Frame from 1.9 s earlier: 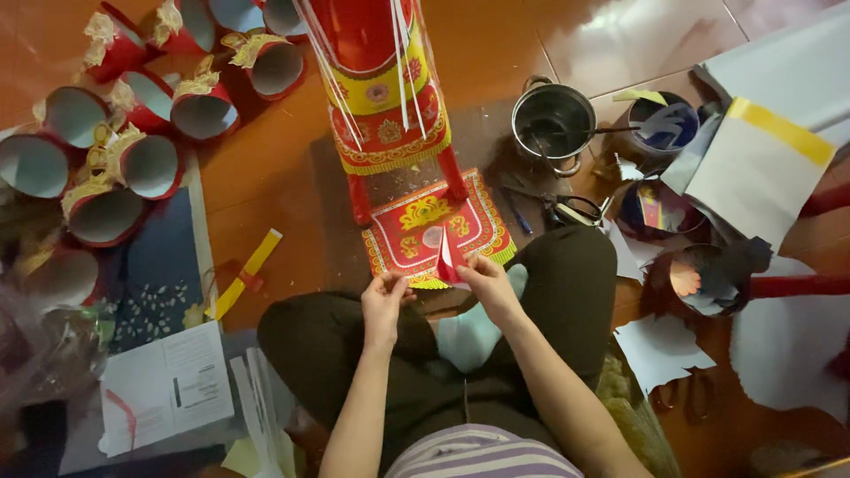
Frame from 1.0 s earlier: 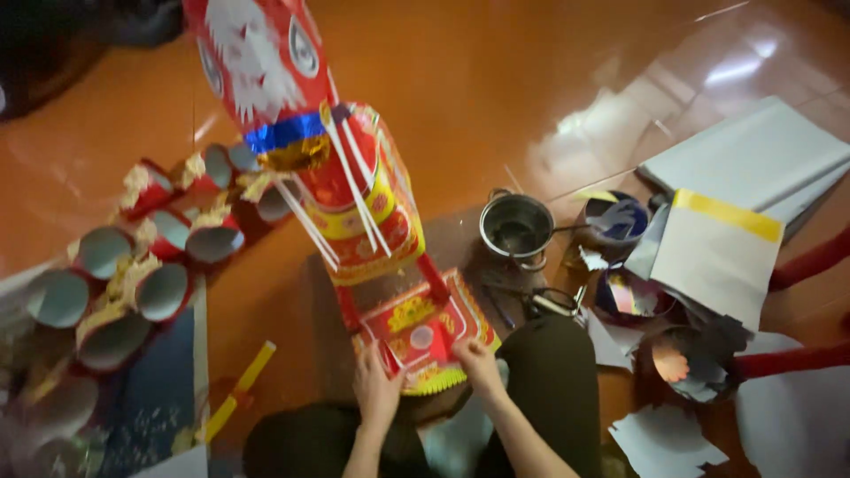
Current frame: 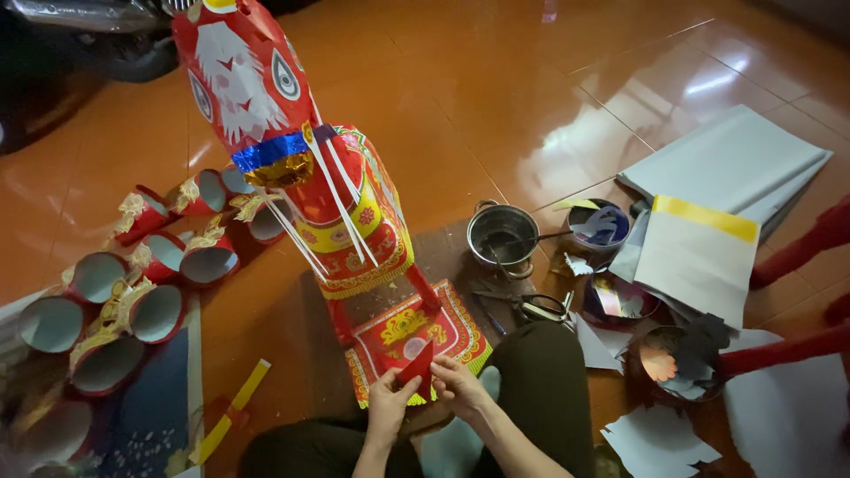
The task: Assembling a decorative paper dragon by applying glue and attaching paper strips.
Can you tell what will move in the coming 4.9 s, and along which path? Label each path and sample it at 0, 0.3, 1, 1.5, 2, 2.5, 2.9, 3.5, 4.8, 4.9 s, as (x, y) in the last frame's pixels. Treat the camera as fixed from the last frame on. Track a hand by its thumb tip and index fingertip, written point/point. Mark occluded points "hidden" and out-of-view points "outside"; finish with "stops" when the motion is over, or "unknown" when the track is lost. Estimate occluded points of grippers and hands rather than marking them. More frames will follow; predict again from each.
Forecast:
red folded paper piece: (418, 369) (421, 368) (423, 380) (421, 385) (412, 388) (411, 392) (413, 381) (431, 347) (436, 377) (436, 378)
left hand: (421, 378)/(417, 375) (418, 376)/(418, 374) (407, 376)/(413, 381) (414, 382)/(411, 380) (406, 386)/(400, 376) (410, 391)/(406, 380) (407, 387)/(412, 379) (425, 379)/(429, 382) (423, 401)/(421, 401) (422, 401)/(421, 401)
right hand: (431, 366)/(435, 362) (435, 360)/(437, 356) (430, 368)/(431, 373) (424, 377)/(426, 379) (416, 385)/(422, 386) (412, 392)/(419, 392) (412, 395)/(418, 395) (426, 374)/(432, 355) (491, 293)/(491, 290) (495, 286)/(494, 284)

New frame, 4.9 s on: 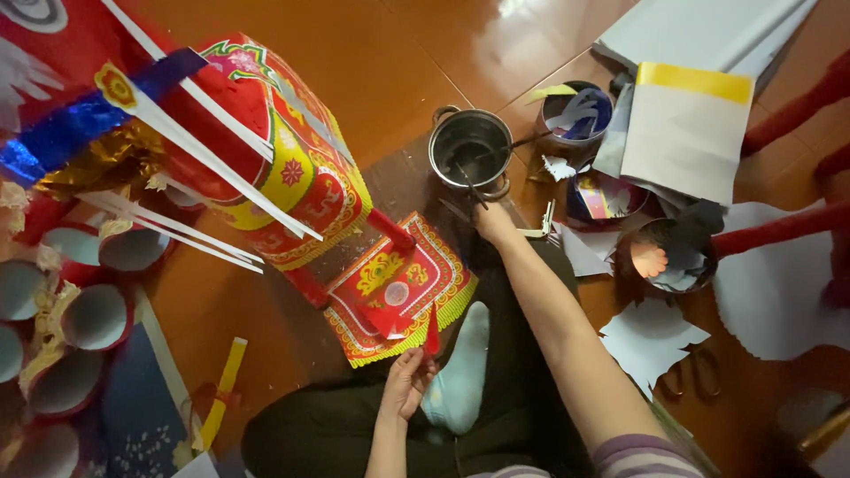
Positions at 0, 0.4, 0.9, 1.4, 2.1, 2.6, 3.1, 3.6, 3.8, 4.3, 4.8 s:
red folded paper piece: (432, 335) (435, 336) (436, 343) (439, 345) (400, 350) (412, 409) (418, 397) (416, 337) (431, 298) stops
red folded paper piece: (385, 321) (385, 321) (385, 321) (385, 321) (385, 321) (385, 321) (385, 321) (385, 321) (385, 321) (388, 329) (417, 329)
cream and metal stapler: (534, 232) (528, 231) (524, 233) (531, 207) (450, 352) (433, 384) (428, 393) (451, 337) (460, 325) (453, 327) (459, 349)
left hand: (422, 352)/(420, 351) (424, 352)/(425, 351) (427, 353)/(427, 353) (431, 352)/(430, 353) (397, 343)/(400, 340) (406, 390)/(407, 382) (412, 401)/(412, 378) (420, 340)/(415, 326) (410, 300)/(405, 297) (386, 341)/(388, 326) (415, 323)/(414, 316)
right hand: (477, 211)/(475, 208) (548, 214)/(551, 203) (522, 233)/(527, 214) (526, 197)/(537, 202) (449, 347)/(437, 316) (427, 393)/(427, 375) (421, 398)/(426, 390) (443, 325)/(446, 310) (455, 310)/(454, 308) (446, 301)/(443, 306) (428, 325)/(428, 308)

